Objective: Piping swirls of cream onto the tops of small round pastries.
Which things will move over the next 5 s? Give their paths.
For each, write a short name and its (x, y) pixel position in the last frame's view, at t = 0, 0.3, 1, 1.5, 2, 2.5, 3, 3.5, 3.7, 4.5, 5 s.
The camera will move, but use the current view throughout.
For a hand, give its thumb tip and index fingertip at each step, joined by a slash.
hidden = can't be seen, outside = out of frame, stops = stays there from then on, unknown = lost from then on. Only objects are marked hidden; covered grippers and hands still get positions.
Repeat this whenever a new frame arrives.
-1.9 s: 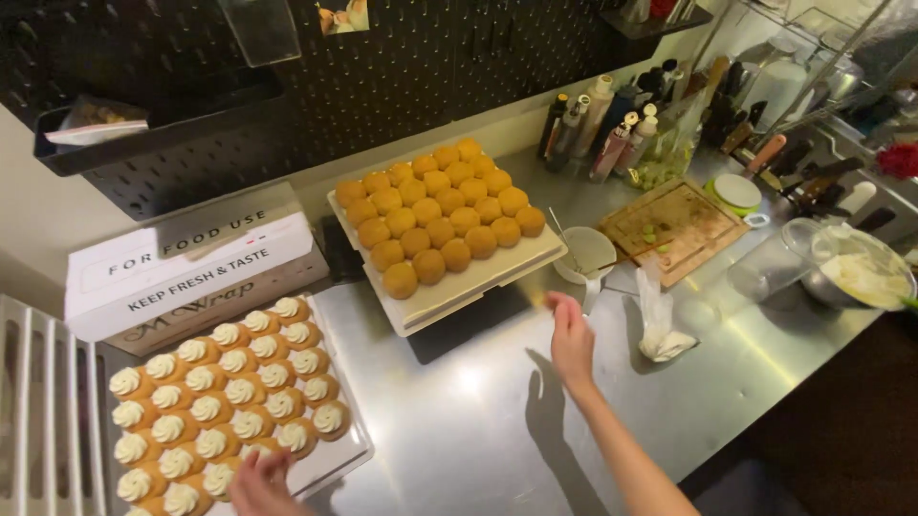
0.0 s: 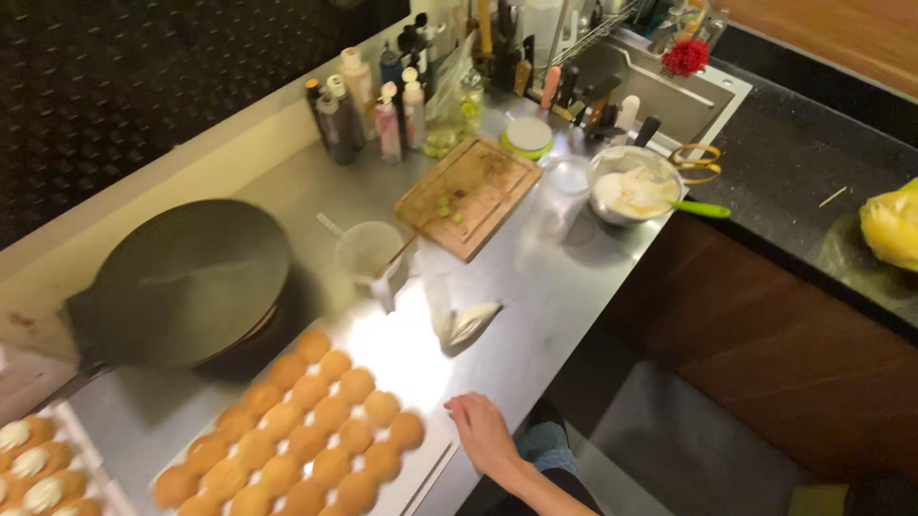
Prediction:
clear plastic piping bag: (459, 318) (459, 318) (526, 199) (572, 210) (583, 227) (613, 222) (564, 282) (574, 248) stops
tall clear plastic cup: (559, 201) (559, 201) (602, 235) (592, 248) (592, 248) (592, 248) (592, 248) hidden hidden hidden hidden
green spatula: (688, 208) (688, 208) (688, 208) (688, 208) (688, 208) (688, 208) (688, 208) (695, 205) (686, 224) (666, 204) (677, 249)
right hand: (464, 397)/(457, 396) (577, 211)/(611, 168) (626, 225)/(597, 165) (598, 235)/(584, 205) (625, 198)/(623, 201) (650, 174)/(638, 186) (590, 254)/(582, 261) (701, 178)/(711, 167) (711, 189)/(728, 186) (685, 166)/(696, 164) (701, 200)/(707, 215)

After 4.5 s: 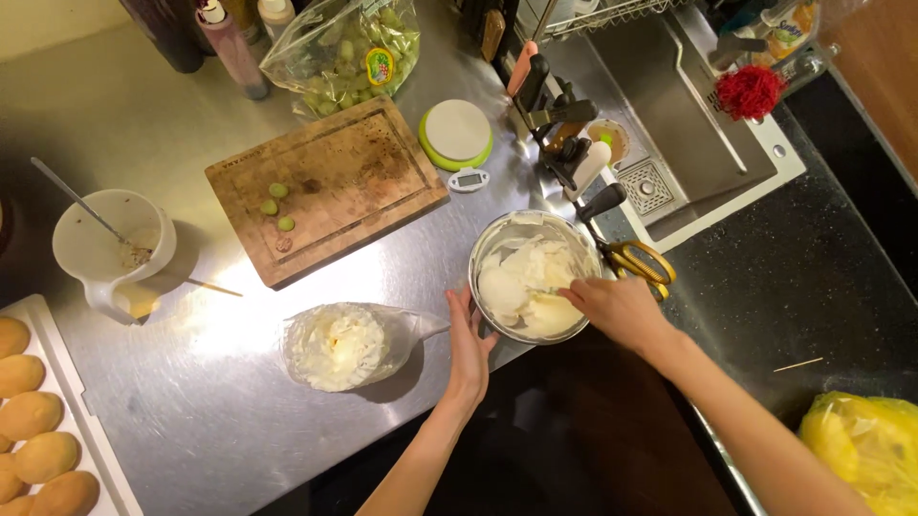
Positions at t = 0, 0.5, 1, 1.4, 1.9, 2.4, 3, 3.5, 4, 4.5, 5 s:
clear plastic piping bag: (344, 345) (344, 345) (344, 345) (323, 337) (336, 336) (336, 336) (336, 336) (336, 336) (341, 348) (329, 350) (340, 347)
green spatula: (556, 294) (530, 364) (453, 338) (390, 352) (573, 326) (566, 264) (570, 319) (535, 345) (394, 387) (538, 396) (472, 452)
left hand: (448, 296)/(476, 278) (445, 342)/(462, 315) (387, 409)/(413, 418) (256, 347)/(275, 341) (241, 397)/(269, 387) (487, 319)/(491, 307) (473, 318)/(476, 300) (448, 341)/(470, 329) (242, 385)/(277, 374) (254, 380)/(268, 373) (238, 384)/(282, 361)
right hand: (562, 297)/(583, 299) (542, 367)/(544, 385) (474, 381)/(467, 377) (406, 383)/(408, 369) (607, 368)/(605, 358) (596, 268)/(597, 260) (597, 326)/(599, 320) (552, 368)/(547, 364) (431, 407)/(432, 394) (555, 395)/(569, 395) (472, 420)/(457, 420)

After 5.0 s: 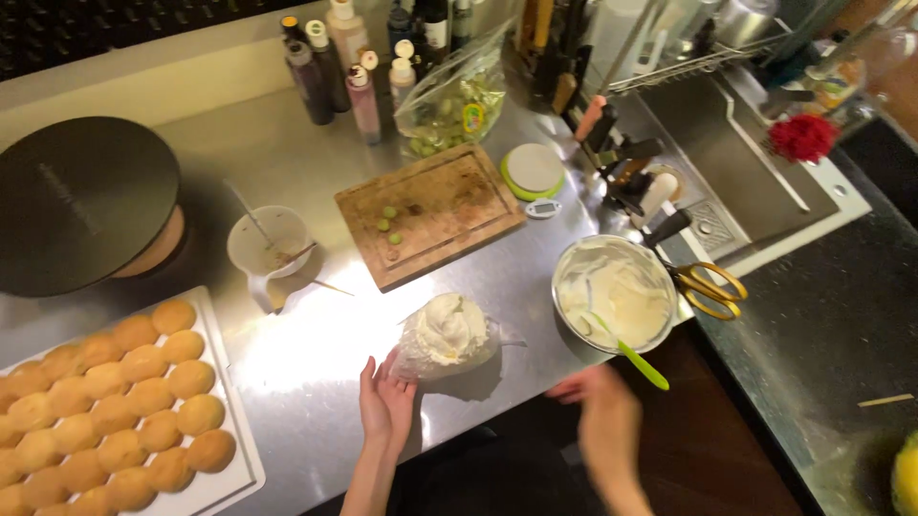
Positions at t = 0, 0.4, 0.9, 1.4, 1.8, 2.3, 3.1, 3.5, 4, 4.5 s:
clear plastic piping bag: (445, 337) (421, 329) (402, 338) (435, 304) (583, 185) (750, 164) (678, 159) (661, 169) (660, 179) (712, 198)
left hand: (368, 362)/(399, 347) (346, 361)/(387, 340) (290, 325)/(363, 304) (274, 271)/(362, 211) (438, 80)/(485, 100) (720, 149)/(726, 151) (771, 59)/(765, 87) (716, 120)/(716, 120) (706, 141)/(705, 145) (879, 65)/(845, 105)
right hand: (580, 373)/(562, 382) (482, 327)/(451, 335) (479, 329)/(453, 312) (593, 348)/(554, 282) (917, 200)/(816, 150) outside (717, 138)/(719, 117) (698, 146)/(700, 140) (682, 158)/(682, 160) (754, 149)/(723, 146)

